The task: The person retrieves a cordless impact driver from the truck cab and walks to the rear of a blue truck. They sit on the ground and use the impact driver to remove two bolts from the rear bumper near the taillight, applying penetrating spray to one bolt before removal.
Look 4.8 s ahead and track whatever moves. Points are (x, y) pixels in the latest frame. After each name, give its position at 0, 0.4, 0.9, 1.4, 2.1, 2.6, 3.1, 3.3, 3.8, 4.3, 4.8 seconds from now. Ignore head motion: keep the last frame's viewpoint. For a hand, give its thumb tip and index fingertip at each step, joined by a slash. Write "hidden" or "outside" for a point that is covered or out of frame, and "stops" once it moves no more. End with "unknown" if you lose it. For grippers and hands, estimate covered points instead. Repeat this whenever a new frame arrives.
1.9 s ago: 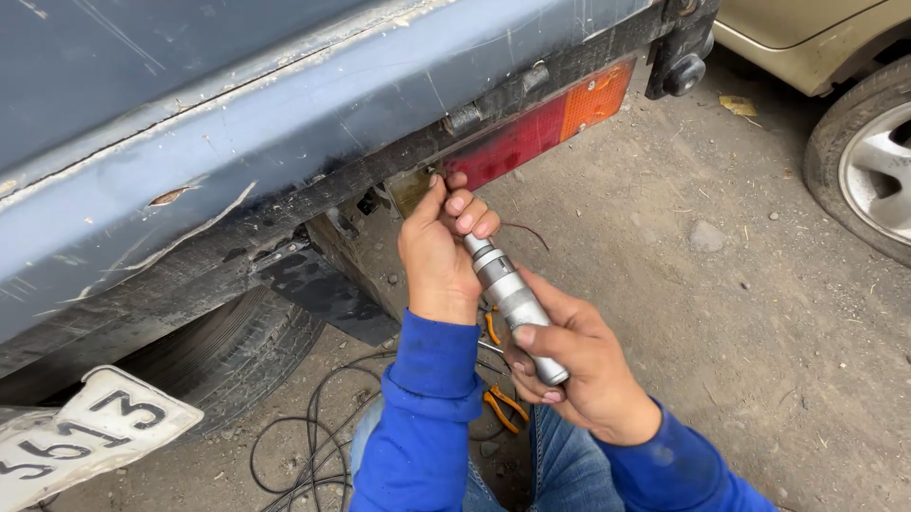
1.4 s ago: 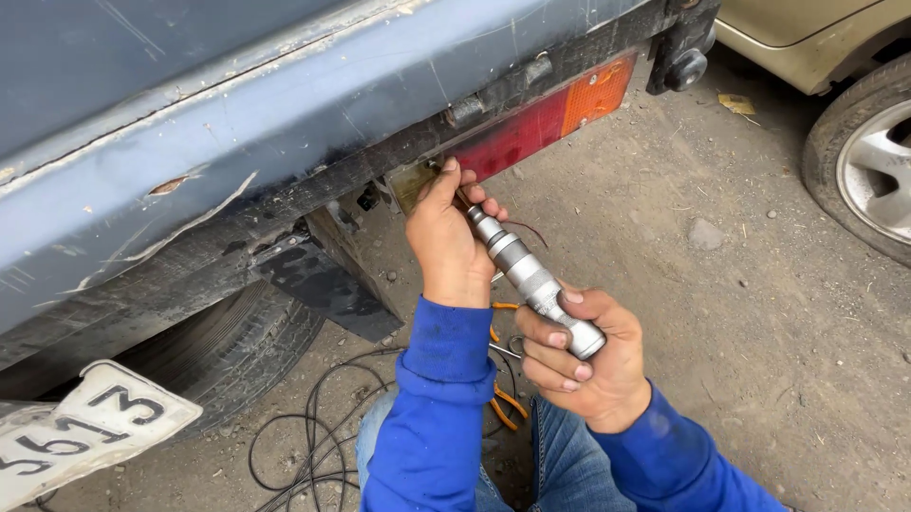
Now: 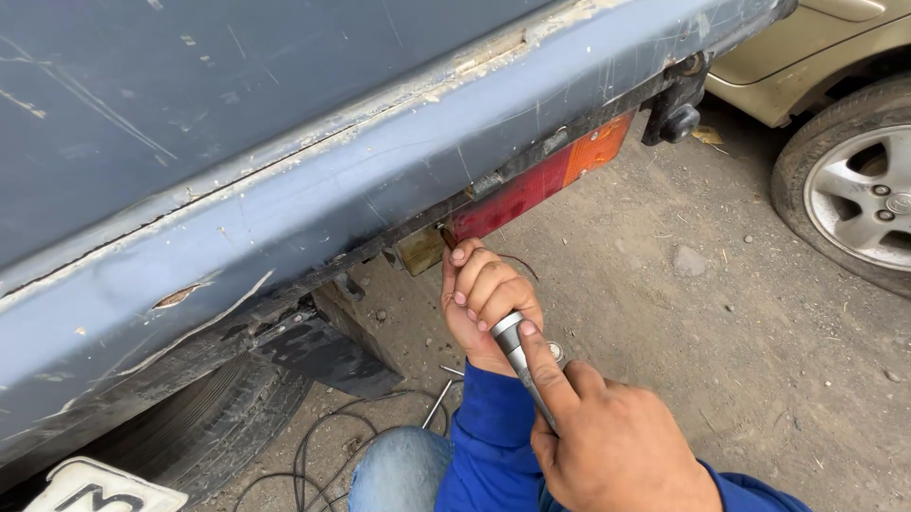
silver manual impact driver: (518, 348) (524, 349) (530, 346) (522, 345) (530, 334) (517, 337) (518, 341) (520, 339) (528, 335) (522, 345) (513, 340)
left hand: (454, 256)/(458, 264) (449, 243)/(468, 250) (451, 237)/(473, 240) (453, 241)/(476, 242) (449, 236)/(467, 245) (448, 248)/(470, 248) (452, 244)/(478, 251) (456, 246)/(472, 259) (450, 238)/(471, 251) (450, 248)/(465, 260) (445, 242)/(460, 251)
right hand: (540, 427)/(531, 327) (536, 405)/(519, 336) (545, 409)/(533, 334) (561, 373)/(512, 362) (568, 377)/(528, 360) (532, 416)/(530, 311) (545, 393)/(519, 341) (532, 409)/(523, 306) (558, 391)/(525, 332) (541, 413)/(526, 310) (526, 410)/(508, 304)

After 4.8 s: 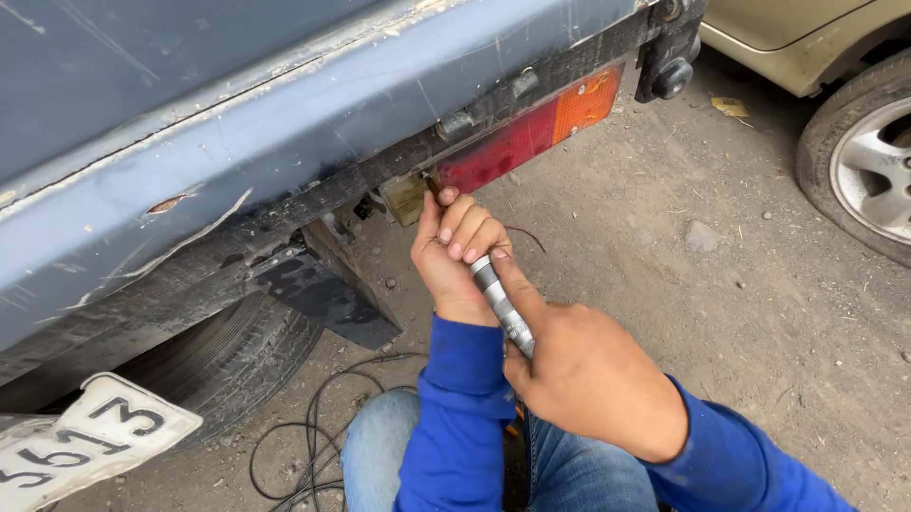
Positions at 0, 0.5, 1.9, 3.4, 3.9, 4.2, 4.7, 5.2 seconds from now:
silver manual impact driver: (497, 292) (504, 292) (511, 311) (512, 304) (515, 302) (526, 296) (525, 288) (507, 298)
left hand: (435, 197)/(449, 205) (439, 188)/(460, 202) (457, 220)/(480, 218) (484, 205)/(486, 226) (486, 204)/(489, 214) (488, 192)/(496, 195) (498, 193)/(492, 207) (447, 205)/(479, 212)
right hand: (505, 356)/(493, 256) (527, 342)/(499, 283) (530, 381)/(555, 320) (526, 342)/(518, 332) (532, 340)/(537, 323) (532, 336)/(527, 323) (546, 328)/(532, 331) (507, 364)/(516, 289)

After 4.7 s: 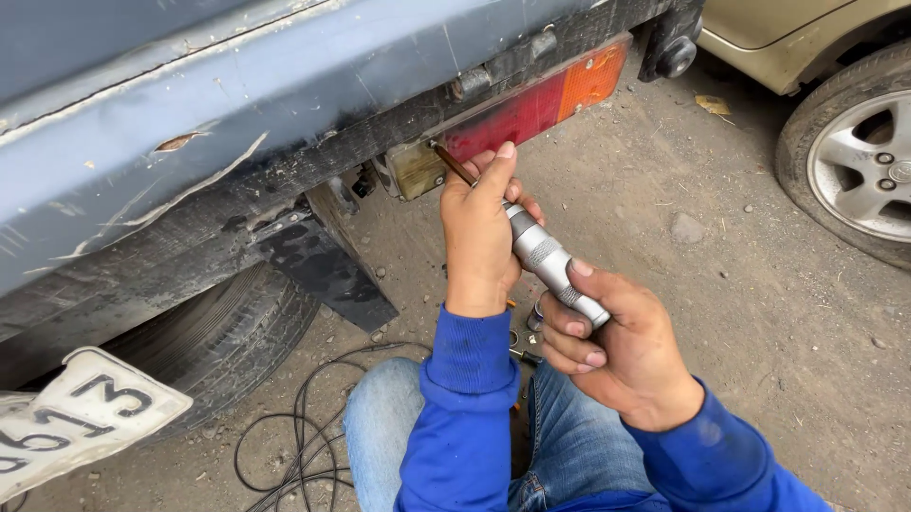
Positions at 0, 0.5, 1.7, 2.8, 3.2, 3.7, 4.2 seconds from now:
silver manual impact driver: (534, 246) (514, 258) (522, 257) (523, 247) (516, 263) (513, 264) (516, 248)
left hand: (505, 151)/(497, 167) (453, 165)/(485, 172) (445, 158)/(472, 197) (457, 151)/(489, 173) (433, 165)/(463, 205) (448, 170)/(479, 195) (463, 162)/(484, 187)
right hand: (557, 282)/(541, 288) (516, 321)/(523, 248) (542, 332)/(560, 290) (533, 305)/(528, 292) (542, 328)/(541, 240) (532, 298)/(521, 274) (548, 291)/(522, 254)

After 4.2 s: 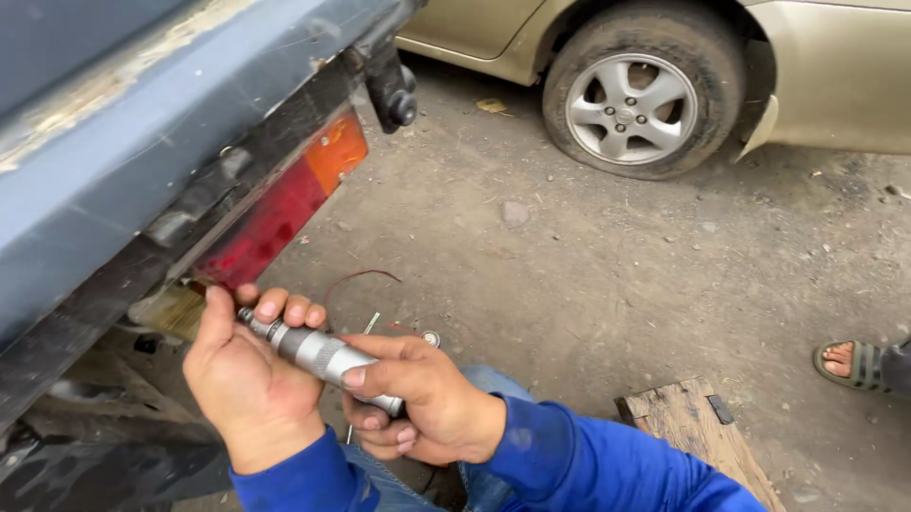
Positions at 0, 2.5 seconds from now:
silver manual impact driver: (313, 351) outside
left hand: (225, 288)/(257, 304) (93, 464)/(97, 511)

